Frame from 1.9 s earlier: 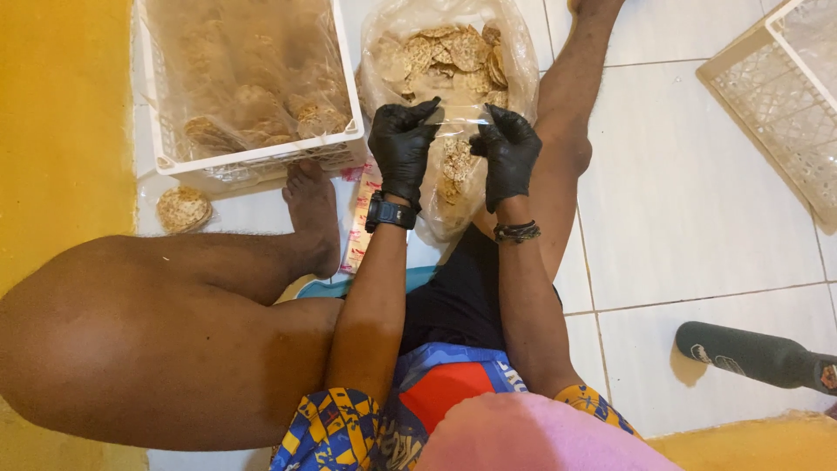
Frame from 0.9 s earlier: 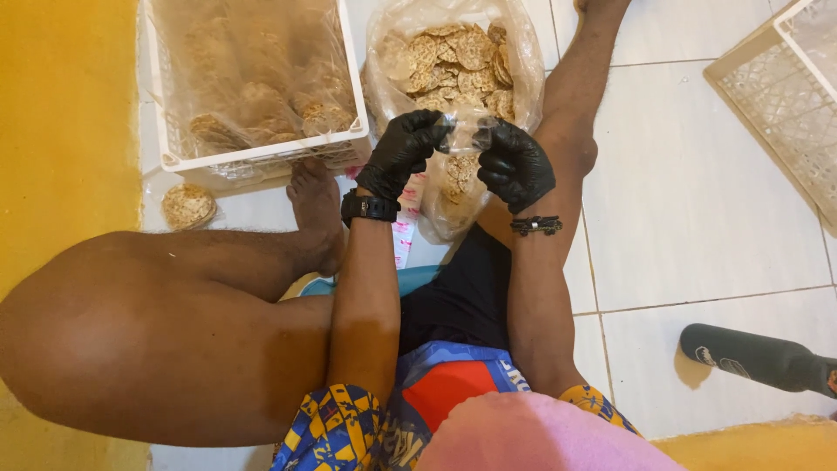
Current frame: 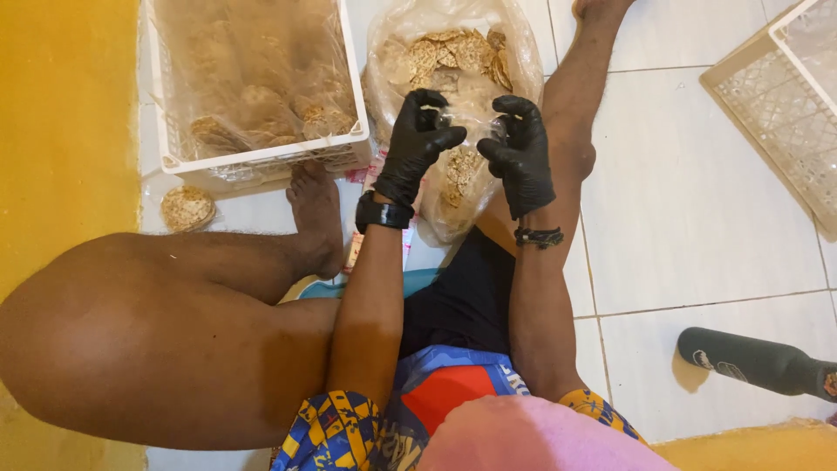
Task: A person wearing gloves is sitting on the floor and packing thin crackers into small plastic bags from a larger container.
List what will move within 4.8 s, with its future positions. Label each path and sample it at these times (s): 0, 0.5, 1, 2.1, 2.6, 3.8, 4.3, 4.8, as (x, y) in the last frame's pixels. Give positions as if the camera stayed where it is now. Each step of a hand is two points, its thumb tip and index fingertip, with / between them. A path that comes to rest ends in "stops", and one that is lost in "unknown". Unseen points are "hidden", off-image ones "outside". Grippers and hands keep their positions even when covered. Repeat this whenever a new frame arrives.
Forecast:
left hand: (467, 130)/(441, 101) (443, 128)/(438, 99) (451, 107)/(447, 99) (448, 107)/(445, 93) (439, 112)/(444, 99) (447, 117)/(429, 102) (442, 124)/(426, 108) (440, 123)/(431, 106)
right hand: (476, 142)/(500, 103) (497, 122)/(505, 108) (505, 119)/(510, 103) (510, 113)/(501, 113) (494, 117)/(494, 112) (474, 132)/(499, 122) (478, 125)/(490, 121) (491, 122)/(497, 115)

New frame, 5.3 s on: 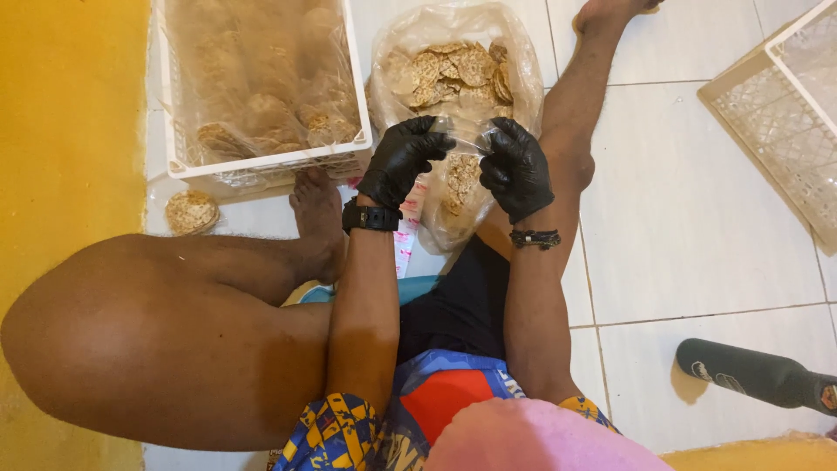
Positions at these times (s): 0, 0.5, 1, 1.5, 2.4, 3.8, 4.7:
small clear plastic bag: (467, 133) (469, 129) (474, 142) (473, 132) (478, 143) (479, 117) (478, 117)
left hand: (450, 140)/(442, 126) (447, 129)/(444, 119) (454, 152)/(452, 151) (462, 129)/(461, 112) (460, 116)/(455, 143) (440, 121)/(443, 110) (439, 115)/(450, 112)
right hand: (504, 139)/(509, 136) (496, 127)/(501, 129) (500, 122)/(503, 129) (504, 121)/(511, 125) (513, 109)/(508, 141) (508, 146)/(514, 123) (516, 110)/(511, 109)

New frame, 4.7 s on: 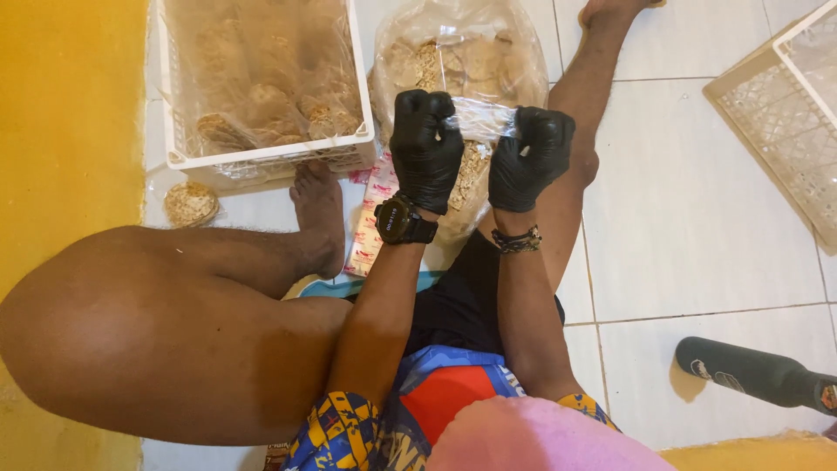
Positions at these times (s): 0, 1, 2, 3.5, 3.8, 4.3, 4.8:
small clear plastic bag: (483, 116) (469, 114) (489, 148) (477, 101) (485, 98) (473, 100) (467, 108)
left hand: (444, 113)/(455, 111) (435, 119)/(433, 93) (468, 146)/(466, 131) (442, 93)/(433, 72) (451, 113)/(449, 101) (451, 93)/(428, 77) (431, 109)/(429, 76)
right hand: (522, 110)/(517, 110) (498, 129)/(508, 112) (525, 134)/(529, 113) (512, 123)/(520, 109) (517, 112)/(530, 92) (502, 103)/(550, 88) (509, 100)/(527, 92)

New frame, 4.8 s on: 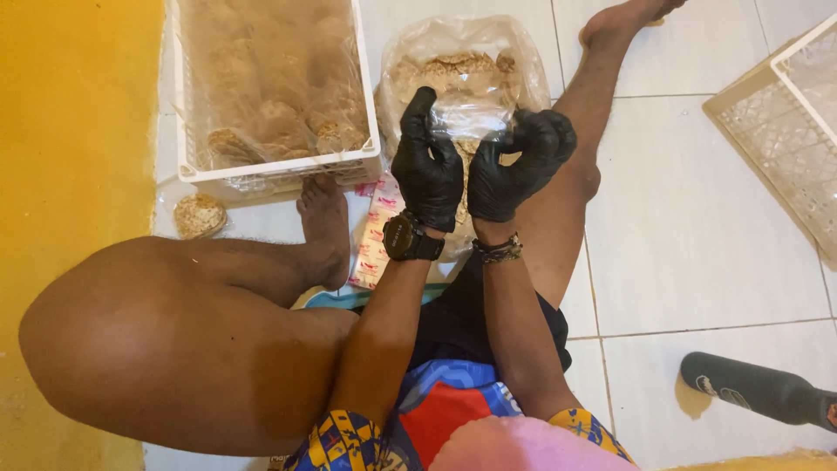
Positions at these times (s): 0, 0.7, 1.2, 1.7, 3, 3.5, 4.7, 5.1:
small clear plastic bag: (471, 119) (473, 125) (486, 110) (484, 105) (476, 131) (468, 159) (482, 125) (486, 118)
left hand: (436, 120)/(435, 89) (454, 120)/(451, 110) (463, 110)/(451, 118) (500, 129)/(458, 79) (456, 129)/(454, 94) (449, 132)/(445, 116) (467, 146)/(468, 99) (451, 111)/(446, 99)
right hand: (512, 112)/(530, 104) (501, 116)/(515, 69) (514, 111)/(531, 64) (515, 108)/(534, 94) (489, 147)/(506, 112) (516, 148)/(522, 129) (489, 135)/(515, 104) (517, 115)/(524, 127)

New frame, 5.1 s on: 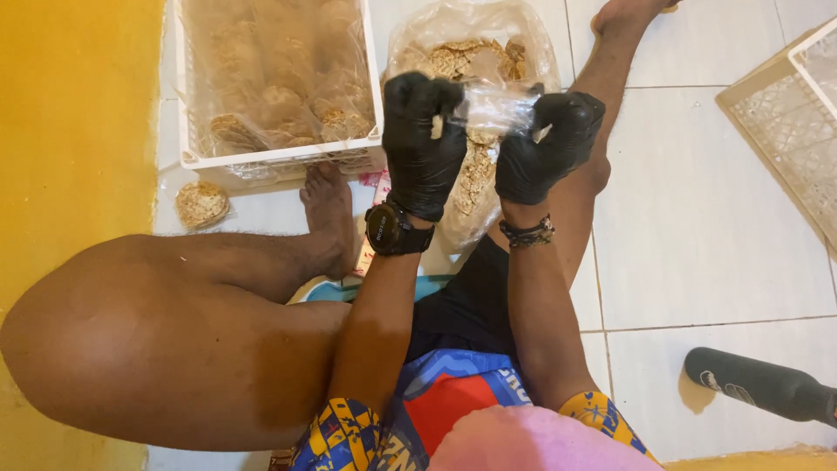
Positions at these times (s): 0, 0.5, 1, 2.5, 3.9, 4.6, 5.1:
small clear plastic bag: (496, 107) (482, 112) (485, 122) (488, 149) (479, 147) (431, 133) (426, 122)
left hand: (459, 99)/(455, 87) (456, 94)/(445, 92) (473, 125)/(462, 86) (478, 123)/(470, 135) (466, 121)/(463, 104) (397, 100)/(408, 125) (403, 108)/(419, 116)
right hand: (528, 105)/(535, 117) (534, 89)/(531, 94) (511, 93)/(543, 72) (484, 106)/(500, 98) (492, 147)/(497, 132) (499, 124)/(503, 94) (465, 146)/(469, 141)

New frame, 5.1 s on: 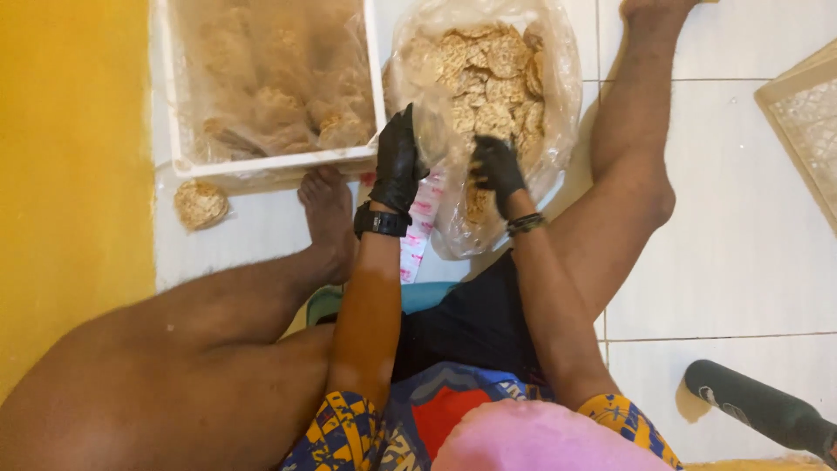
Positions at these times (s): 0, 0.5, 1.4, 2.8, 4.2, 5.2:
small clear plastic bag: (432, 128) (455, 128) (431, 69) (539, 94) (465, 112) (463, 112)
thin round cracker: hidden hidden (486, 121) (558, 116) hidden (513, 99)
left hand: (406, 113)/(424, 120) (451, 102)/(451, 104) (395, 56)/(407, 52) (521, 85)/(521, 77) (445, 91)/(439, 100) (441, 120)/(444, 109)
right hand: (473, 146)/(477, 137) (424, 197)/(418, 175) (495, 125)/(501, 118) (557, 134)/(560, 133) (486, 119)/(481, 124) (476, 125)/(501, 104)

